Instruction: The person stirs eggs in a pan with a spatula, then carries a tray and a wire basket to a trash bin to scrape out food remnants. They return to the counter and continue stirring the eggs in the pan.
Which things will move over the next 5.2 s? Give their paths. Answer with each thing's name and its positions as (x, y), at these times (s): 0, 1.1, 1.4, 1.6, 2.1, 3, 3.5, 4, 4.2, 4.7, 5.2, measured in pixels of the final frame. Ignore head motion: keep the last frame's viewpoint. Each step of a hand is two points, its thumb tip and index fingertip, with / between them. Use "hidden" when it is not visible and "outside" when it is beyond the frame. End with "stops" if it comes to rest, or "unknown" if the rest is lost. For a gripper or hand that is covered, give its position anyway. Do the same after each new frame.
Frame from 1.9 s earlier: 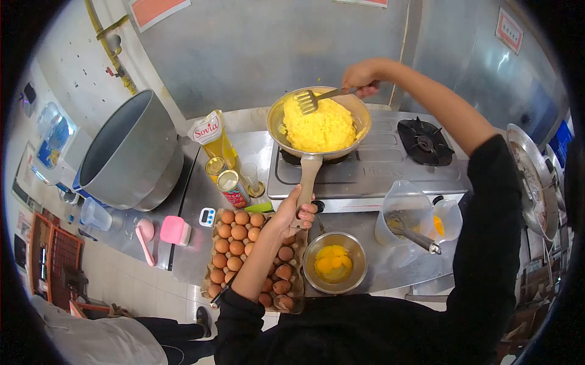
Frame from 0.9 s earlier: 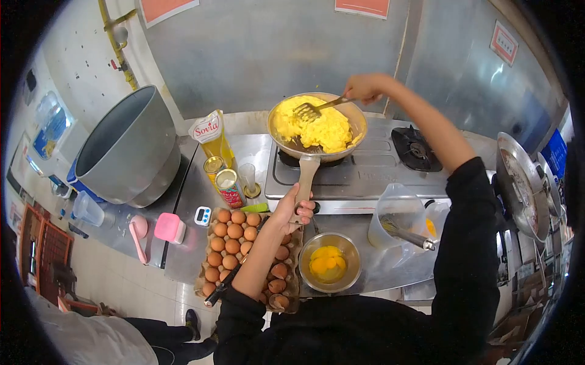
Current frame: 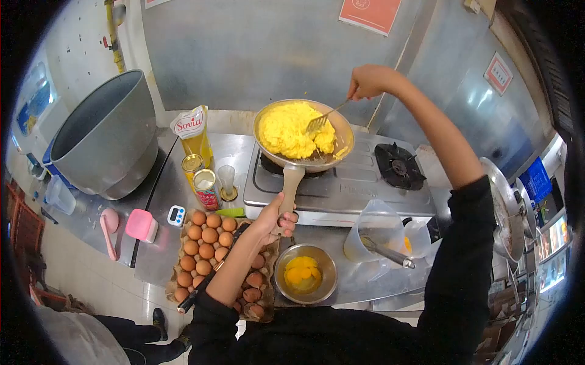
slotted metal spatula: (333, 111) (344, 114) (345, 112) (336, 105) (312, 115) (336, 115) (318, 103) (328, 105) (353, 105) (318, 105) (352, 126)
right hand: (359, 100)/(352, 98) (365, 109)/(365, 107) (370, 109)/(367, 109) (360, 101)/(357, 101) (357, 113)/(344, 109) (365, 126)/(360, 122) (360, 106)/(345, 100) (374, 109)/(357, 103) (388, 115)/(377, 105) (354, 113)/(344, 104) (405, 118)/(394, 115)

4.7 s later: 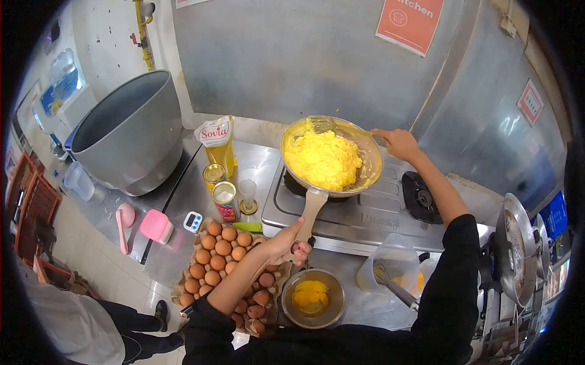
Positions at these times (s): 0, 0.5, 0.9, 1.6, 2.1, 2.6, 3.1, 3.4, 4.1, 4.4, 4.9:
frying pan with scrambled eggs: (330, 158) (331, 162) (327, 165) (331, 165) (335, 167) (333, 166) (332, 166) (331, 170) (330, 169) stops
slotted metal spatula: (348, 129) (382, 161) (354, 186) (352, 201) (352, 147) (329, 183) (312, 142) (360, 136) (346, 150) (369, 201) (378, 149)
right hand: (386, 141)/(375, 130) (438, 158)/(428, 153) (382, 204)/(376, 197) (384, 218)/(378, 215) (378, 151)/(379, 157) (371, 201)/(360, 193) (329, 154)/(332, 155) (392, 143)/(396, 149) (371, 164)/(366, 157) (409, 218)/(398, 205) (411, 132)/(409, 136)

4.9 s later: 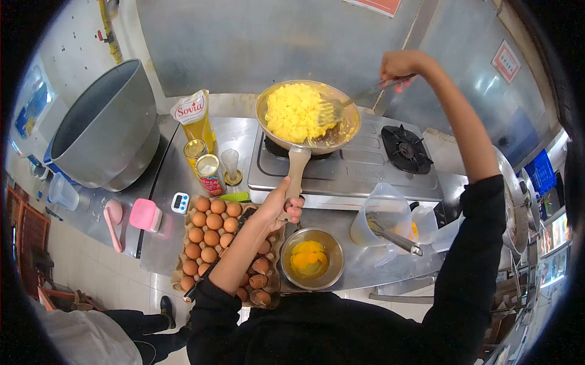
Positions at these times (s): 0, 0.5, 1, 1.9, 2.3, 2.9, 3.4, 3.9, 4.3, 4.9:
slotted metal spatula: (355, 99) (347, 112) (353, 132) (369, 97) (343, 87) (322, 96) (349, 120) (325, 140) (345, 95) (352, 121)
right hand: (386, 80)/(383, 85) (373, 115)/(374, 115) (399, 155)/(384, 145) (406, 94)/(401, 94) (370, 81)/(368, 82) (354, 97)/(348, 90) (409, 135)/(392, 125) (366, 158)/(348, 149) (393, 103)/(373, 95) (412, 147)/(389, 130)

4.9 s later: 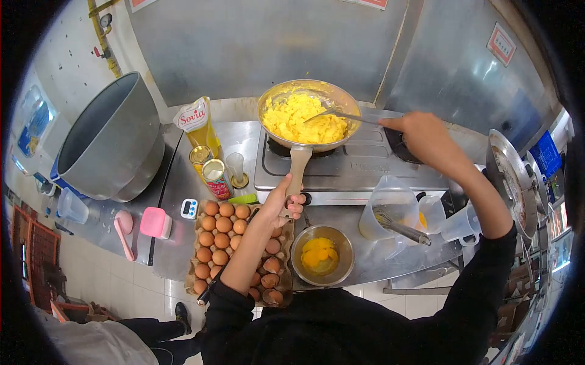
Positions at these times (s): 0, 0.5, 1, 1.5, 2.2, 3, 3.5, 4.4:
slotted metal spatula: (349, 116) (323, 104) (370, 132) (319, 102) (314, 140) (353, 105) (355, 116) (348, 111)
right hand: (410, 137)/(387, 122) (358, 110)/(340, 103) (426, 139)/(403, 132) (352, 107)/(339, 101) (346, 161)/(335, 151) (392, 102)/(384, 108) (389, 114)/(382, 119) (367, 116)/(370, 117)

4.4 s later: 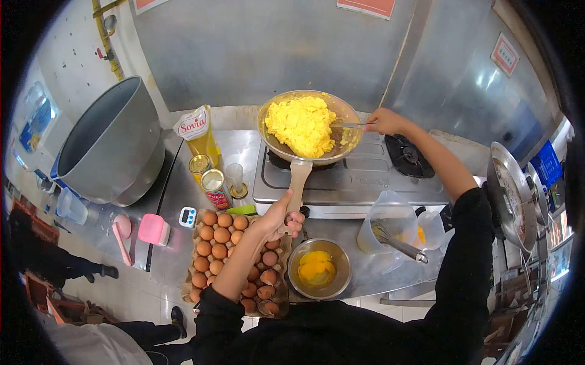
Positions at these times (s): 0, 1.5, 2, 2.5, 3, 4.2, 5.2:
frying pan with scrambled eggs: (309, 129) (309, 131) (307, 124) (308, 122) (306, 130) (298, 138) (287, 150)
slotted metal spatula: (349, 125) (362, 109) (339, 107) (319, 101) (344, 123) (308, 122) (310, 152)
left hand: (293, 189)/(301, 204) (290, 190)/(301, 204) (292, 188)/(302, 205) (289, 187)/(298, 205) (287, 188)/(298, 206) (289, 191)/(296, 207) (303, 206)/(302, 214)
right hand: (368, 131)/(372, 132) (385, 102)/(386, 103) (371, 115)/(366, 112) (353, 99)/(343, 93) (415, 136)/(391, 126) (343, 137)/(325, 125) (338, 154)/(331, 148)

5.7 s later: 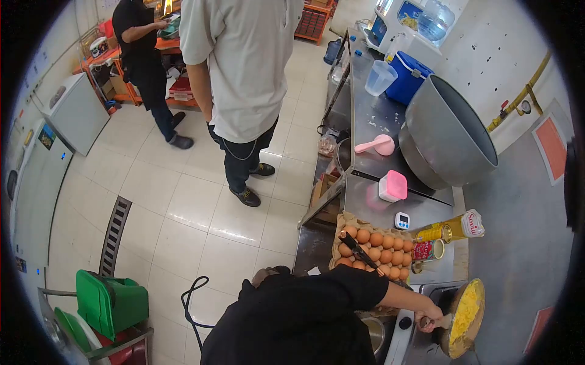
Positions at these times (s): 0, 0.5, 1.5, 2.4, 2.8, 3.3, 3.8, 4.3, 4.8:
slotted metal spatula: hidden hidden (467, 330) (467, 344) (480, 356) (469, 343) (466, 349) (474, 331) (469, 361)

